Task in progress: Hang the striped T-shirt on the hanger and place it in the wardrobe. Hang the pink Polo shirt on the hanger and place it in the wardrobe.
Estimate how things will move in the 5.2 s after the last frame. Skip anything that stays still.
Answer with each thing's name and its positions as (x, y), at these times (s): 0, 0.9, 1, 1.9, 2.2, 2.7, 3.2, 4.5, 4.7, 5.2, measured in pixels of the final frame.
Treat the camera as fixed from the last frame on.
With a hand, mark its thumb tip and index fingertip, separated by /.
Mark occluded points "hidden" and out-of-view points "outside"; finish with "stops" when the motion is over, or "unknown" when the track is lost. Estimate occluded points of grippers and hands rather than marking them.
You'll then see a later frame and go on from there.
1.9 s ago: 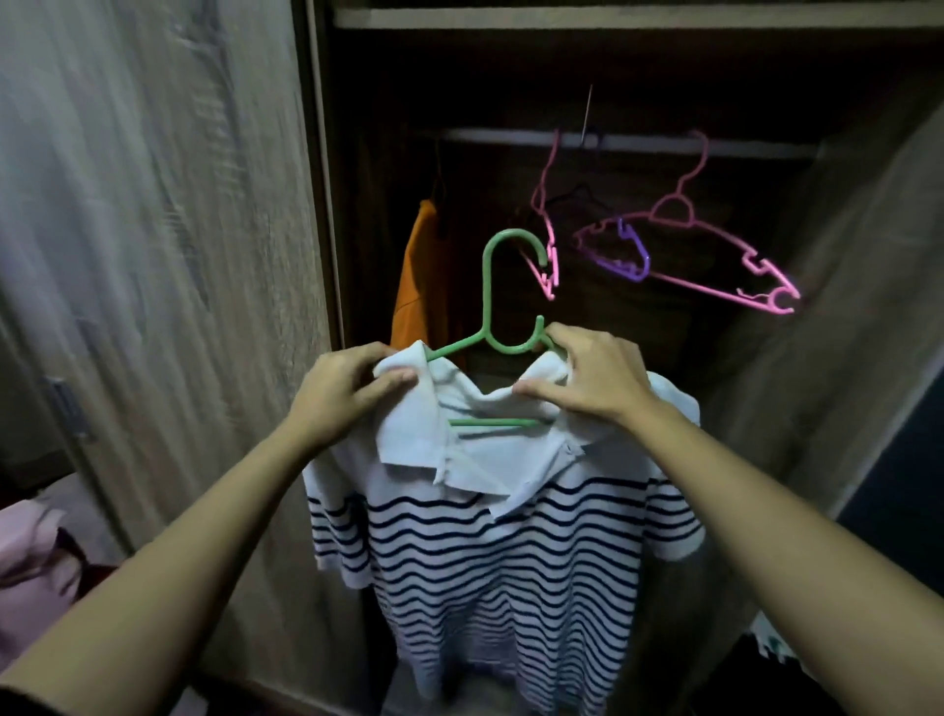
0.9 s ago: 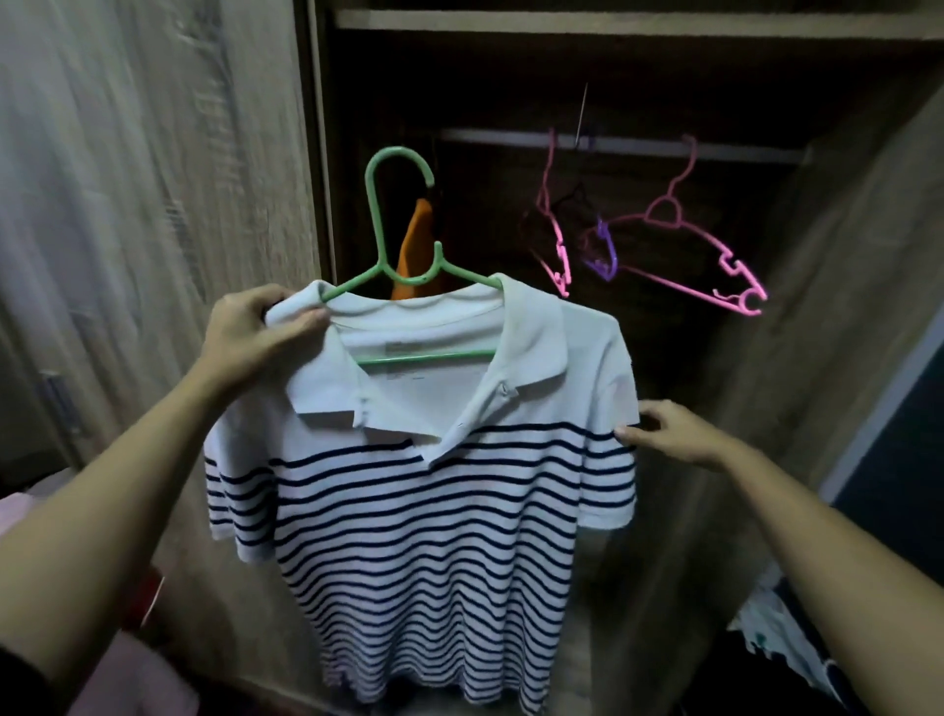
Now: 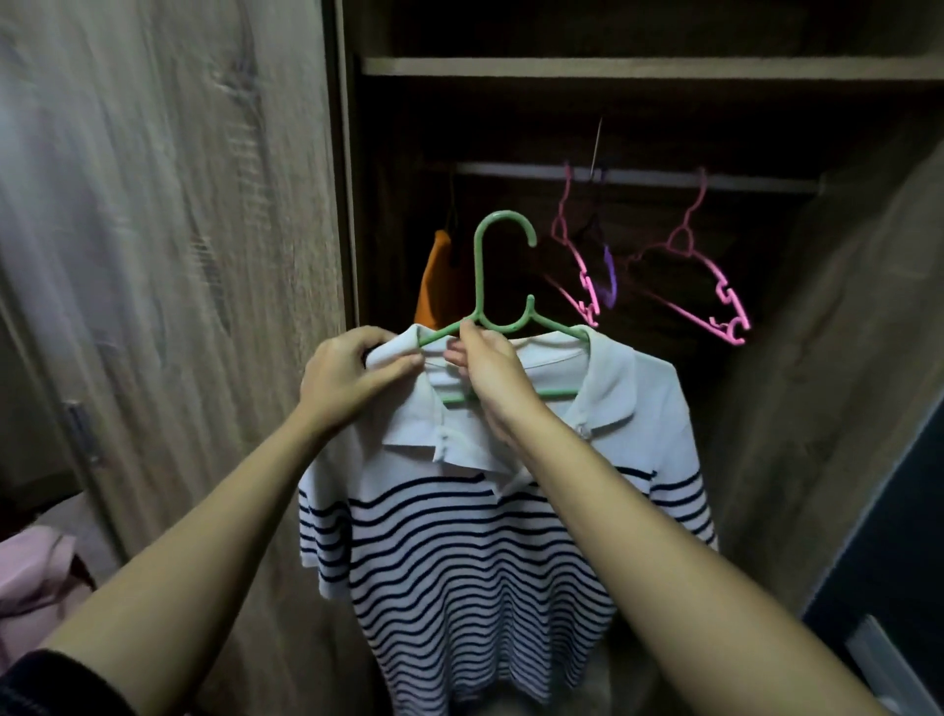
white striped polo shirt: (479, 524) (485, 450) (495, 423) (496, 376) (485, 371) stops
green plastic hanger: (501, 337) (500, 254) (504, 235) (501, 224) stops
pink polo shirt: (37, 588) (37, 588) (37, 588) (37, 588) (37, 588) (37, 588) outside (62, 470) (169, 500) (298, 572)
left hand: (423, 355)/(412, 347) (502, 357)/(492, 276) (513, 336)/(503, 257) (528, 300)/(500, 238) (406, 328)/(393, 286) outside outside (204, 484)/(175, 439) (206, 394)/(188, 400) (380, 345)/(340, 343)
right hand: (456, 319)/(439, 336) (492, 267)/(481, 270) (496, 252)/(485, 254) (502, 218)/(504, 221) (439, 246)/(425, 240) (148, 551)/(137, 541) outside (273, 296)/(263, 304) (332, 345)/(328, 356) (366, 498)/(393, 456)

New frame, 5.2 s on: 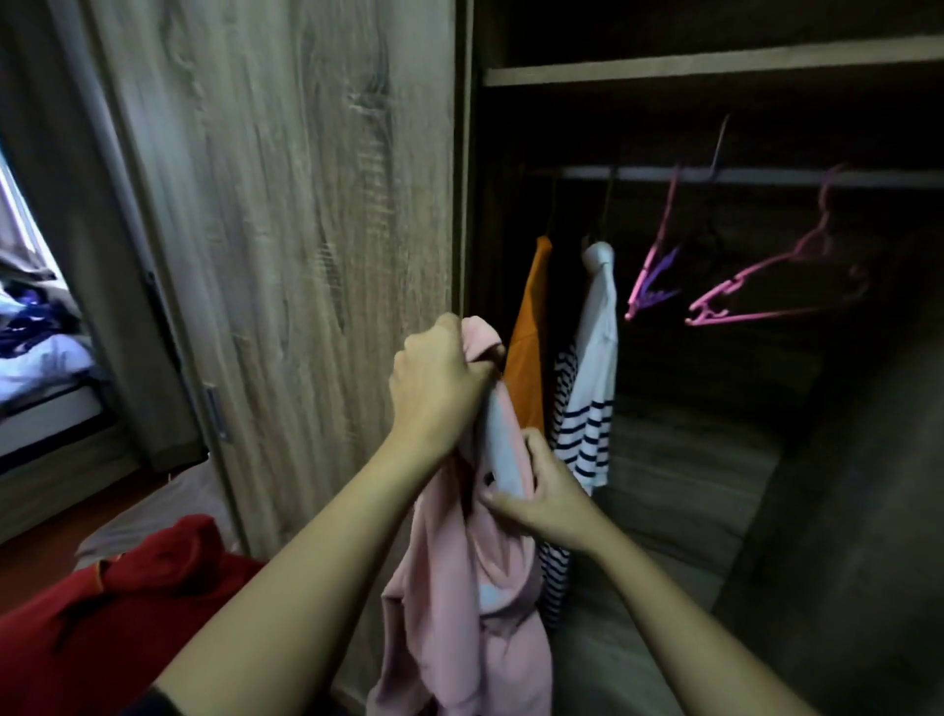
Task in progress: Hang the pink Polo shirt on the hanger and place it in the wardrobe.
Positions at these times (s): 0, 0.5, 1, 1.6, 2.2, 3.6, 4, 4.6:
pink polo shirt: (465, 568) (497, 574) (561, 630) (624, 598) (641, 587) (785, 486) (742, 501) (665, 591)
pink plastic hanger: (649, 263) (649, 263) (649, 263) (649, 263) (649, 263) (666, 258) (643, 280) (539, 460)
left hand: (496, 348)/(458, 344) (420, 425)/(413, 419) (453, 466)/(461, 437) (503, 416)/(508, 406) (529, 420)/(521, 388) (681, 251)/(665, 264) (652, 269)/(630, 274) (484, 478)/(468, 486)
right hand: (477, 497)/(499, 458) (629, 441)/(591, 445) (699, 462)/(694, 457) (767, 467)/(745, 464) (780, 457)/(728, 437) (811, 338)/(783, 332) (800, 371)/(767, 354) (709, 473)/(687, 450)

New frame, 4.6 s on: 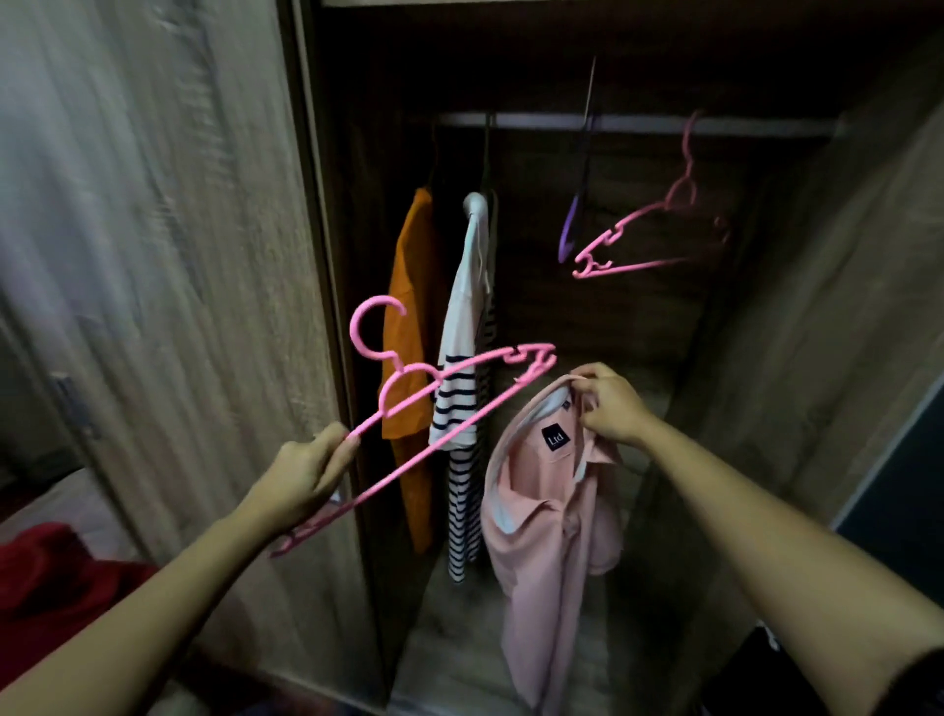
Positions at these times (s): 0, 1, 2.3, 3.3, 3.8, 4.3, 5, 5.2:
pink polo shirt: (549, 531) (523, 549) (484, 518) (428, 471) (419, 487) (461, 485) (500, 483) (498, 480)
pink plastic hanger: (420, 421) (457, 392) (500, 349) (371, 302) (429, 331) (462, 318) (530, 307) (519, 310)
left hand: (358, 446)/(342, 455) (415, 425)/(409, 396) (430, 385)/(423, 358) (276, 315)/(246, 329) (329, 333)/(327, 336) (327, 324)/(340, 325) (267, 431)/(264, 434) (243, 365)/(273, 342)
right hand: (590, 417)/(572, 397) (476, 340)/(504, 345) (539, 312)/(543, 334) (648, 323)/(627, 346) (540, 327)/(542, 335) (571, 308)/(569, 304) (624, 301)/(624, 306) (613, 300)/(610, 306)

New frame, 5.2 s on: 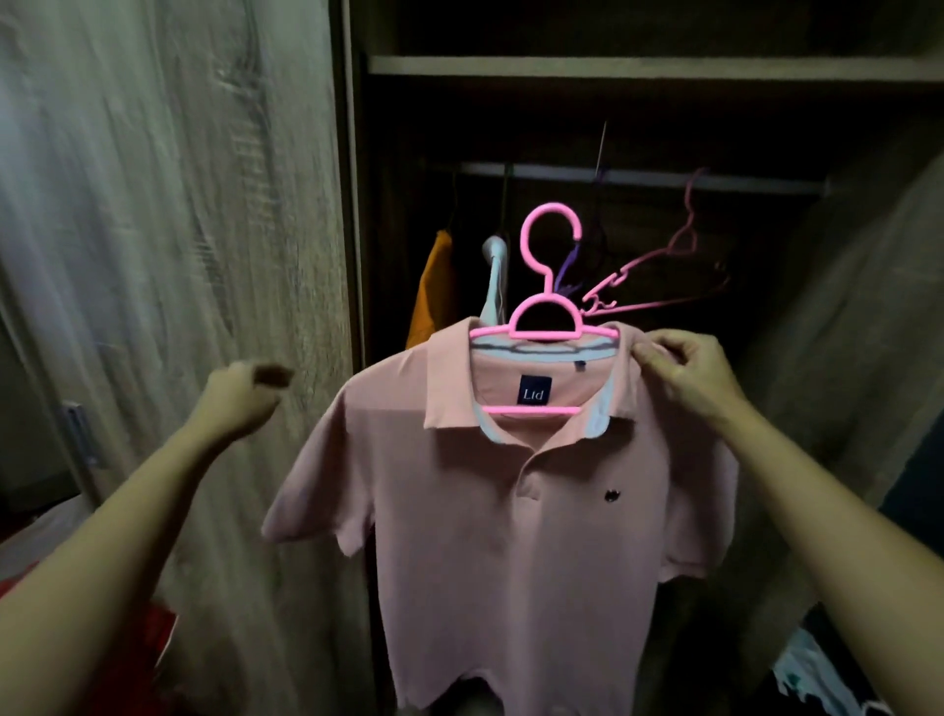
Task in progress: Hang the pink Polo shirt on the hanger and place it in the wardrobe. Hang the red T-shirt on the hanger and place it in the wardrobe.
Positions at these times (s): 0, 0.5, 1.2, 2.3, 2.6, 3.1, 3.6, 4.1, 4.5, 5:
pink polo shirt: (516, 517) (455, 478) (522, 409) (575, 388) (572, 400) (557, 370) stops
pink plastic hanger: (541, 351) (520, 337) (539, 298) (549, 238) stops
pink plastic hanger: (664, 281) (664, 281) (680, 270) (732, 267) (740, 289) stops
purple plastic hanger: (572, 266) (572, 266) (597, 281) (666, 279) stops
red polo shirt with yellow trim: (133, 657) (133, 657) (133, 657) (133, 657) (133, 657) (133, 657) (133, 657) outside outside outside
left hand: (270, 399)/(299, 377) (450, 342)/(449, 347) (535, 307)/(523, 322) (574, 253)/(563, 255) (584, 218)/(545, 234) (237, 440)/(227, 432) outside outside outside outside
right hand: (632, 345)/(628, 349) (584, 327)/(577, 317) (584, 295)/(636, 268) (709, 294)/(713, 273) (665, 261)/(695, 233) (312, 425)/(312, 407) outside/(10, 595) outside outside (137, 480)/(116, 452)

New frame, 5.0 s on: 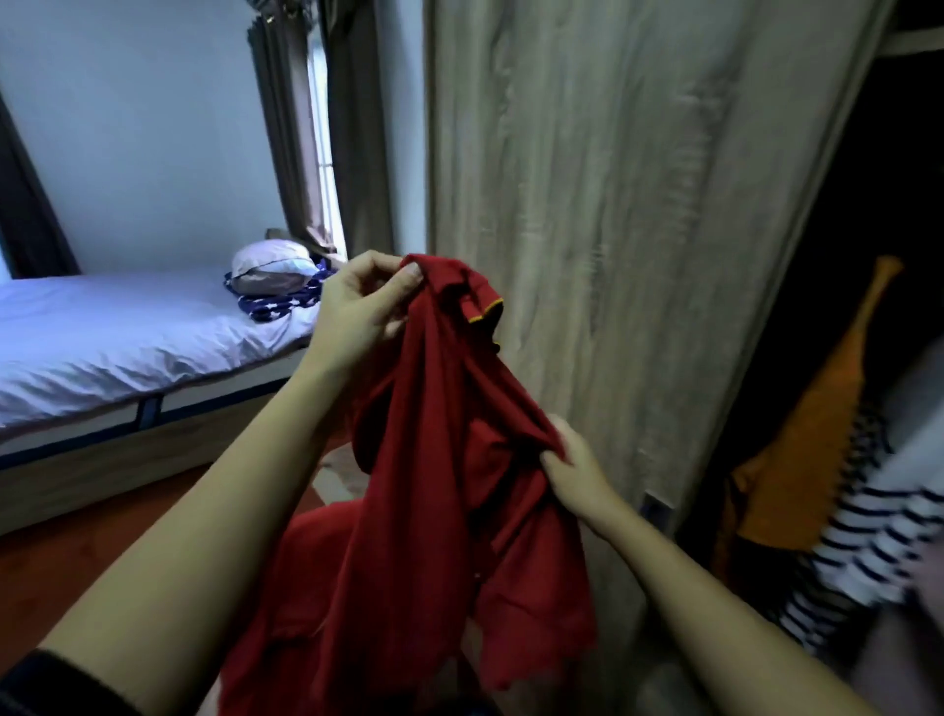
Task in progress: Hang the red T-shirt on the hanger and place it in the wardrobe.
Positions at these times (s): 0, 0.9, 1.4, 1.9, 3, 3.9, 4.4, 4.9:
red polo shirt with yellow trim: (443, 495) outside outside outside outside outside outside outside
left hand: (417, 276)/(408, 278) (870, 591)/(868, 582) outside outside (815, 460)/(878, 480) outside outside outside
right hand: (533, 453)/(516, 422) outside outside outside outside outside outside outside

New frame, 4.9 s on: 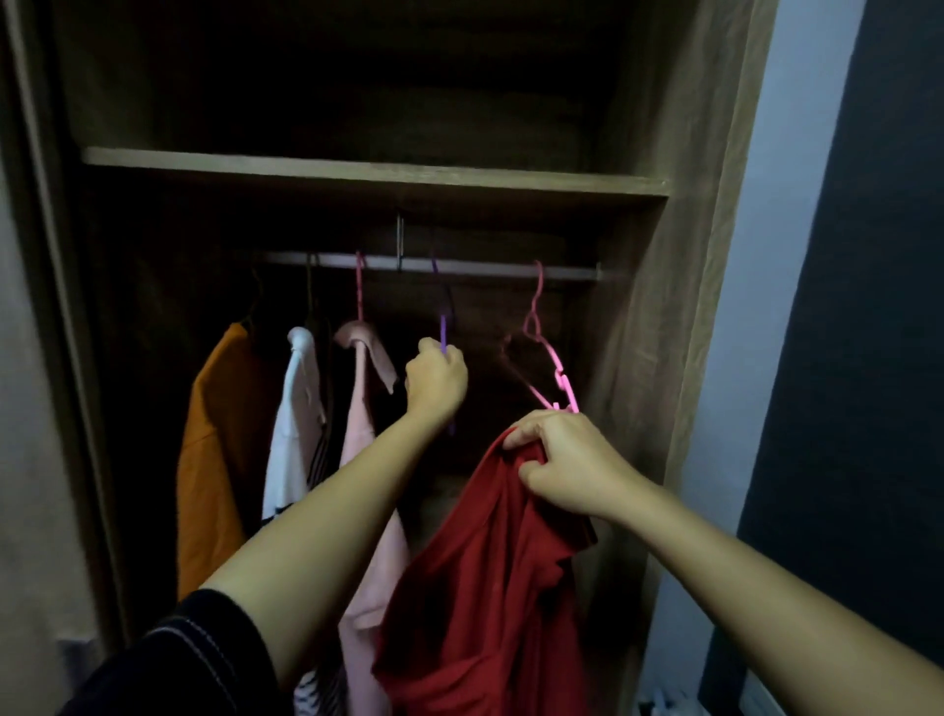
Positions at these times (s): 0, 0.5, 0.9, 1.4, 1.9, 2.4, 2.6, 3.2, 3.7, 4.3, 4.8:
purple plastic hanger: (444, 343) (296, 461) (245, 601) (252, 580) (294, 513) (343, 511) (411, 536) (371, 574) (294, 556) (246, 492) (206, 455)
red polo shirt with yellow trim: (487, 590) (445, 667) (419, 685) outside outside outside outside outside outside outside outside
left hand: (441, 346)/(439, 361) (185, 540)/(163, 572) (48, 694)/(45, 690) (114, 630)/(128, 616) outside/(266, 670) (336, 704)/(332, 641) (225, 710)/(255, 617) (265, 697)/(262, 641) (142, 588)/(169, 538) (85, 513)/(84, 502) (27, 485)/(42, 466)
right hand: (532, 464)/(499, 441) (473, 511)/(458, 469) (462, 511)/(435, 461) (230, 517)/(309, 494) (277, 454)/(328, 440) (342, 449)/(381, 448) (407, 483)/(431, 469) (373, 535)/(396, 520) (378, 503)/(392, 477) (385, 515)/(414, 453) (456, 521)/(485, 438)

